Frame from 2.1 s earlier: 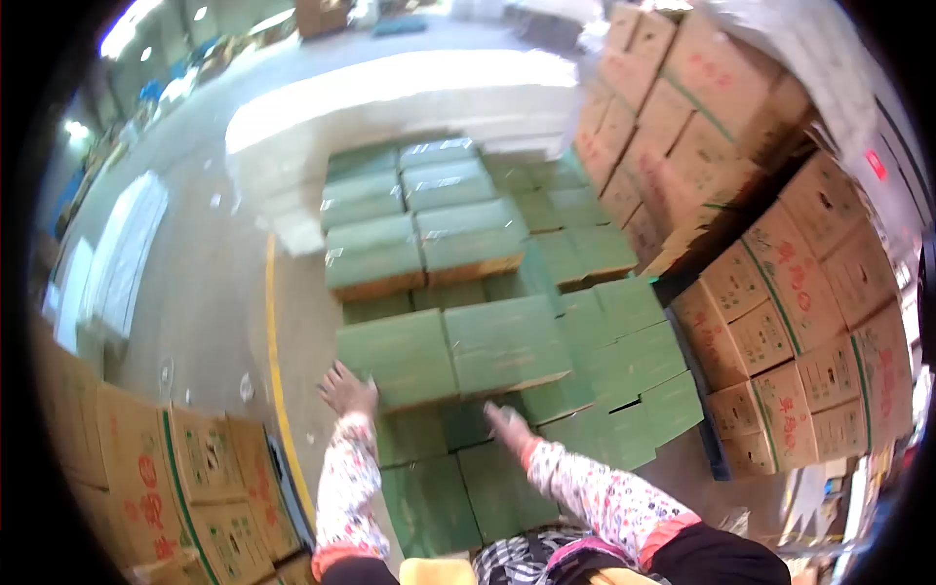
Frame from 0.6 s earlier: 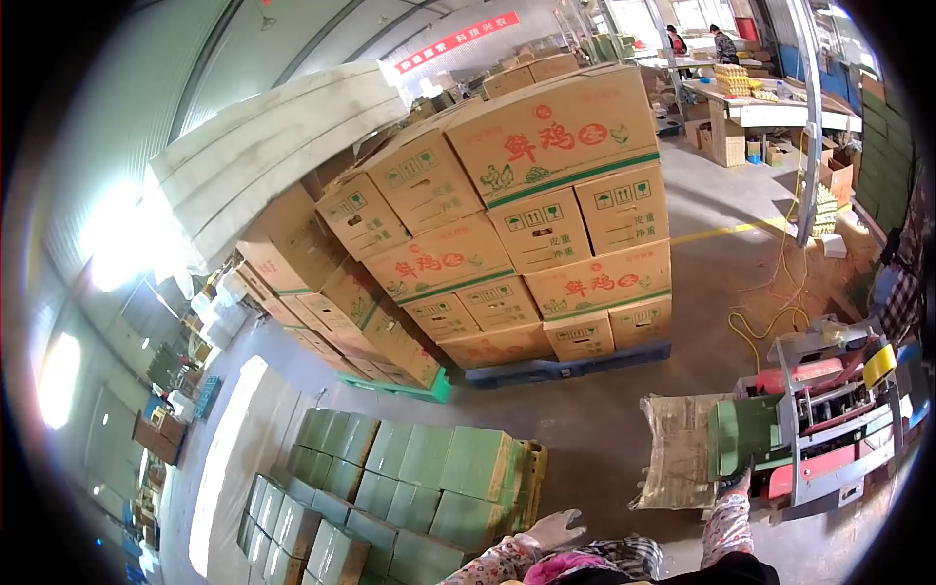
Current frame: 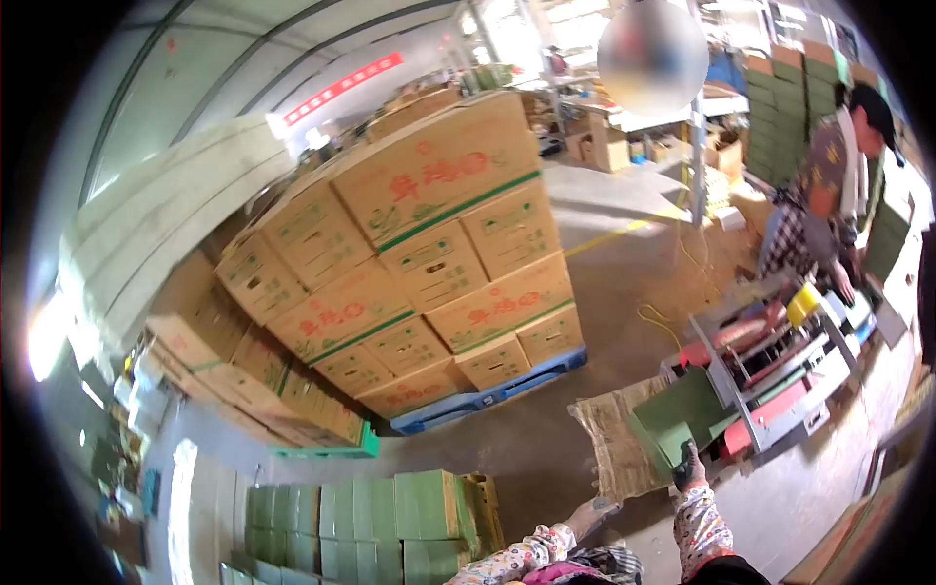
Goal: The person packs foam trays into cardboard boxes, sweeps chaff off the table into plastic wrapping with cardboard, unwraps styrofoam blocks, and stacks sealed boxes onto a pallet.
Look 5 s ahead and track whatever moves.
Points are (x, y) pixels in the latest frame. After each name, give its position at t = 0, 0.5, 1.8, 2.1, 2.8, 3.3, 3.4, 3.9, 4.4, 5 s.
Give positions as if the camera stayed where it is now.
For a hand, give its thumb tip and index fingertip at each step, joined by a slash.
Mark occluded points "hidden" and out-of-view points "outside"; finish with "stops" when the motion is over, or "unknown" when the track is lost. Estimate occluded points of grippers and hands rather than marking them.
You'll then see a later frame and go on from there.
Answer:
green cardboard box: (682, 421) (647, 427) outside outside outside outside stops
green cardboard box: hidden (716, 395) outside outside outside stops
green cardboard box: hidden hidden hidden hidden (606, 499) (659, 408) (659, 407) (601, 460) outside outside
green cardboard box: hidden hidden hidden hidden hidden hidden hidden (678, 404) (651, 442) outside
left hand: (616, 501)/(618, 499) (625, 448)/(612, 459) outside outside outside (627, 440)/(614, 443) (630, 422)/(610, 425) (567, 495)/(557, 491) outside outside
right hand: (693, 444)/(685, 441) (725, 454)/(714, 455) outside outside outside (722, 461)/(715, 466) (730, 461)/(722, 464) (705, 424)/(678, 434) (675, 441)/(652, 454) outside

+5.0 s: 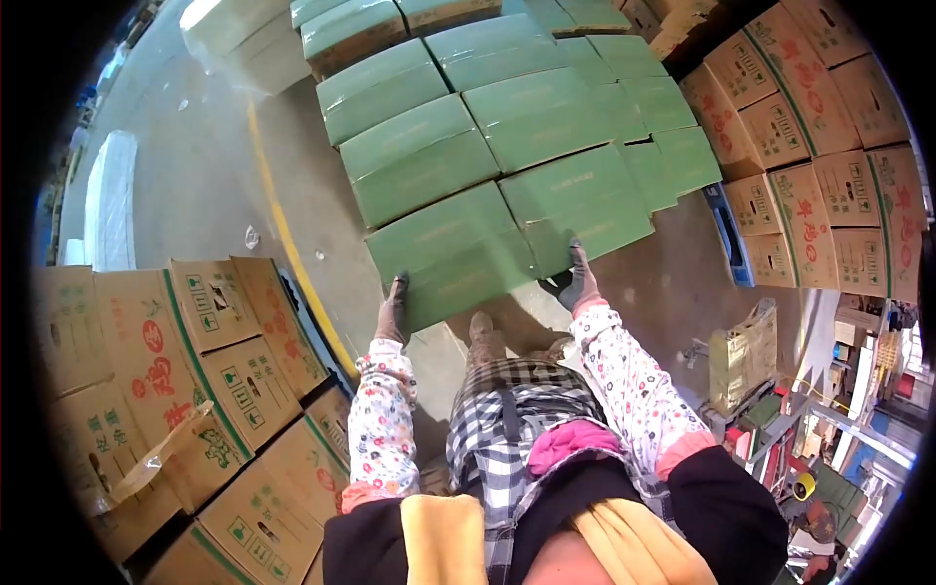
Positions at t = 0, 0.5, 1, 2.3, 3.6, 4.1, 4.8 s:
green cardboard box: hidden (767, 392) (767, 392) (638, 335) outside outside outside
green cardboard box: hidden hidden hidden (776, 386) outside outside outside
left hand: (401, 279)/(407, 279) (396, 265)/(399, 262) (649, 318)/(643, 297) (622, 360)/(609, 357) outside outside (426, 237)/(442, 187)
right hand: (587, 248)/(568, 245) (572, 229)/(562, 221) (679, 340)/(657, 337) (760, 391)/(751, 376) outside outside (398, 383)/(418, 376)

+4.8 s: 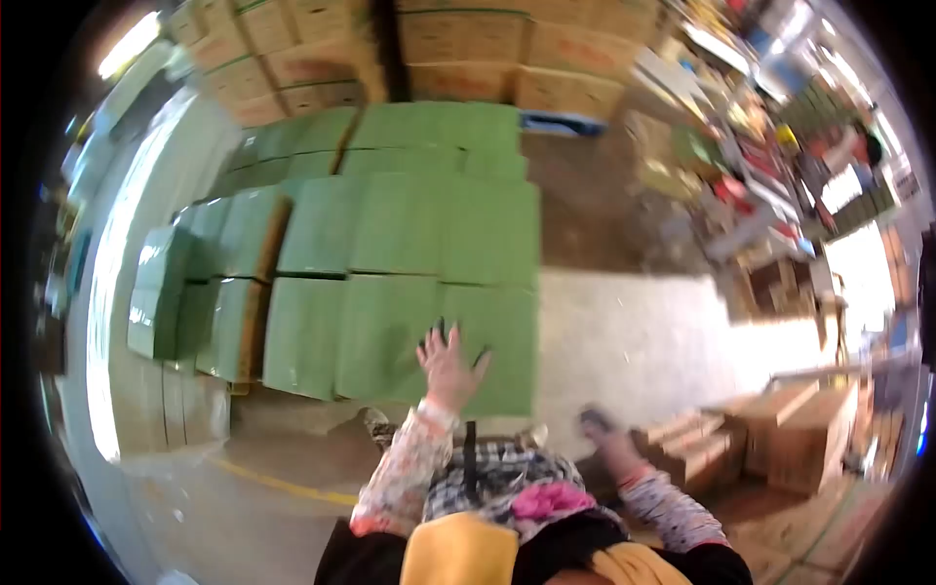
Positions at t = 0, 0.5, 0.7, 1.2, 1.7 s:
left hand: (478, 354)/(444, 321) (552, 301)/(517, 280) (552, 290)/(517, 267) (652, 165)/(631, 154) (674, 141)/(655, 142)
right hand: (586, 430)/(585, 413) (749, 391)/(743, 382) (719, 300)/(709, 288) (704, 190)/(695, 191) (721, 165)/(715, 160)

